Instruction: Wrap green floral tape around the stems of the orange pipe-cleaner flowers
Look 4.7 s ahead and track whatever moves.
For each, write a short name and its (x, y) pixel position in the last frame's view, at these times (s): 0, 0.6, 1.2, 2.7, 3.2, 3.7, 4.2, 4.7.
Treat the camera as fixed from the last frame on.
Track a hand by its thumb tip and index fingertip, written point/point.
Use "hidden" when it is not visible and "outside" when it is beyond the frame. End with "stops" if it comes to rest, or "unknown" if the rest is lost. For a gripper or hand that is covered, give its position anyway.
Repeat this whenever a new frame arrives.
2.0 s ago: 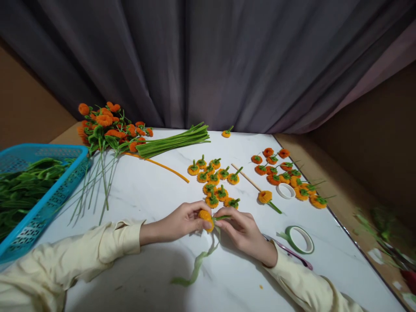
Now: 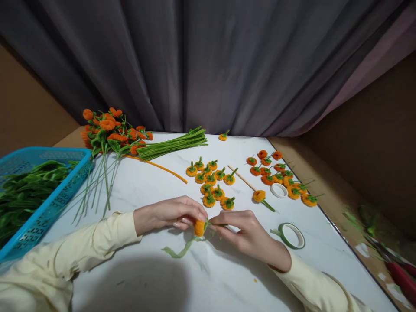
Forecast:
orange pipe-cleaner flower: (200, 228) (201, 224) (198, 226) (195, 224) (199, 239) (198, 242) (201, 223) (194, 225)
strip of green floral tape: (185, 249) (210, 226) (208, 235) (208, 229) (210, 239) (211, 231) (213, 233) (217, 235)
left hand: (207, 220)/(206, 222) (211, 219)/(210, 208) (201, 232)/(204, 233) (204, 229)/(205, 233) (212, 239)/(209, 242) (209, 238)/(209, 241) (212, 233)/(211, 223) (212, 222)/(208, 228)
right hand: (214, 227)/(209, 230) (213, 221)/(210, 226) (211, 231)/(207, 237) (207, 227)/(209, 231) (211, 237)/(212, 242) (224, 235)/(215, 244) (215, 224)/(221, 237) (227, 225)/(214, 226)

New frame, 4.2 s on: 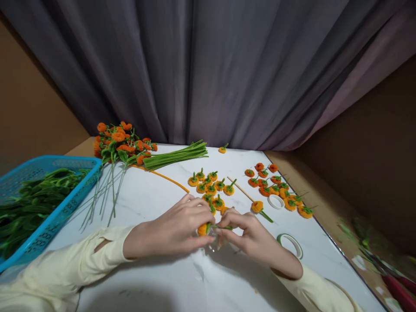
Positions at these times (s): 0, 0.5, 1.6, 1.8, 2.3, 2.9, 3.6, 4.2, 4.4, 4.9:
orange pipe-cleaner flower: (203, 229) (198, 228) (198, 239) (202, 223) (200, 244) hidden hidden (197, 252) stops
strip of green floral tape: (215, 236) (218, 237) hidden hidden hidden hidden hidden hidden (217, 246) hidden
left hand: (213, 238)/(212, 229) (213, 225)/(211, 230) (214, 241)/(209, 241) (214, 233)/(213, 228) (215, 241)/(210, 240) (215, 238)/(204, 249) (210, 237)/(198, 246) (216, 242)/(202, 249) (217, 240)/(200, 250) (220, 236)/(210, 241)
right hand: (216, 229)/(221, 242) (227, 227)/(215, 229) (221, 236)/(217, 235) (220, 229)/(223, 237) (220, 233)/(215, 238) (218, 233)/(217, 242) (216, 235)/(217, 243) (217, 236)/(217, 244) (219, 232)/(217, 243) (224, 234)/(225, 246)

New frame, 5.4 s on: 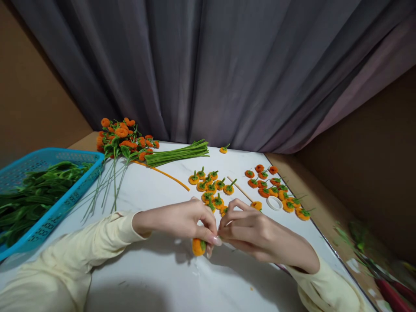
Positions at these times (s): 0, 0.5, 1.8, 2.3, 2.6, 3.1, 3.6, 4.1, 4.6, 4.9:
left hand: (221, 247)/(210, 251) (219, 244)/(203, 254) (218, 232)/(209, 245) (216, 225)/(209, 239) (217, 235)/(207, 247) (222, 240)/(205, 257) (218, 234)/(204, 245) (227, 243)/(212, 247) (221, 233)/(214, 241) (224, 232)/(216, 245)
right hand: (226, 237)/(223, 248) (224, 235)/(222, 245) (224, 230)/(221, 242) (224, 228)/(226, 237) (224, 231)/(230, 245) (223, 234)/(227, 247) (220, 236)/(218, 236) (220, 233)/(220, 243) (220, 231)/(221, 243) (221, 232)/(222, 240)

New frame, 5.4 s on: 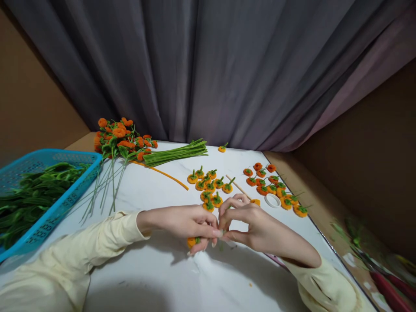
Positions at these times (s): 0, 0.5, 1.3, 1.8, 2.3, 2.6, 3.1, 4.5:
orange pipe-cleaner flower: (193, 242) (189, 247) (193, 250) (194, 250) (193, 250) (193, 253) (193, 251) hidden
strip of green floral tape: hidden (224, 259) (223, 253) (215, 234) (216, 239) (216, 239) (212, 229) (217, 244)
pink thread snips: (273, 257) (273, 251) (271, 269) (227, 254) (216, 254) (214, 253) (214, 252) (211, 258)
left hand: (226, 234)/(213, 247) (213, 229)/(205, 242) (212, 229)/(205, 241) (210, 229)/(204, 239) (206, 227)/(202, 238) (205, 229)/(201, 240) (205, 229)/(202, 239) (205, 234)/(201, 244)
right hand: (220, 237)/(221, 233) (281, 253)/(273, 248) (274, 267)/(259, 260) (223, 249)/(212, 266) (213, 247)/(203, 264) (215, 245)/(203, 261) (219, 247)/(203, 255) (213, 247)/(200, 259)

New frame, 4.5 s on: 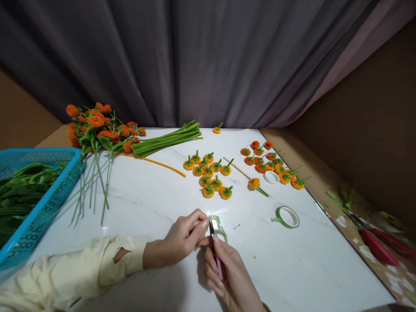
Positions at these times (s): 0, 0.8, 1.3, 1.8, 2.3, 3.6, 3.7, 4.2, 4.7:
strip of green floral tape: (220, 229) (221, 233) (221, 233) (222, 232) (231, 236) (242, 210) (239, 211) (241, 215) (241, 215)
pink thread snips: (216, 249) (216, 246) (216, 246) (216, 246) (222, 243) (267, 227) (266, 225) (263, 211) (268, 221)
right hand: (216, 234)/(204, 246) (215, 232)/(206, 246) (215, 234)/(208, 247) (215, 233)/(209, 247) (223, 229)/(210, 241) (263, 225)/(264, 205) (262, 223)/(264, 206) (257, 210)/(262, 199) (243, 211)/(241, 221)

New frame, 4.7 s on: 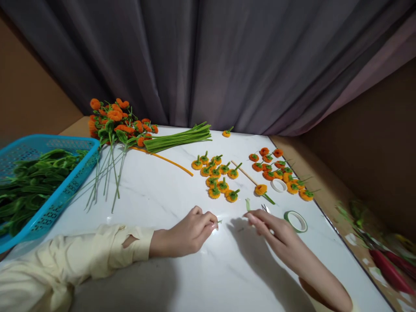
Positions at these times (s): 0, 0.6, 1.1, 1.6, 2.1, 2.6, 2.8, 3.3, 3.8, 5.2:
orange pipe-cleaner flower: hidden hidden hidden (195, 252) (202, 248) (196, 245) (196, 247) (194, 242) (191, 245) (314, 202)
left hand: (214, 225)/(215, 233) (205, 228)/(208, 244) (207, 233)/(208, 247) (219, 242)/(215, 254) (219, 239)/(216, 239) (217, 232)/(211, 244) (226, 234)/(215, 251) (223, 233)/(213, 244) (224, 240)/(212, 250) (219, 227)/(222, 234)
right hand: (250, 215)/(247, 224) (223, 234)/(227, 252) (225, 245)/(230, 259) (232, 250)/(223, 248) (230, 241)/(234, 250) (228, 241)/(218, 230) (229, 244)/(219, 231) (233, 232)/(224, 225) (225, 243)/(224, 243) (332, 188)/(315, 185)

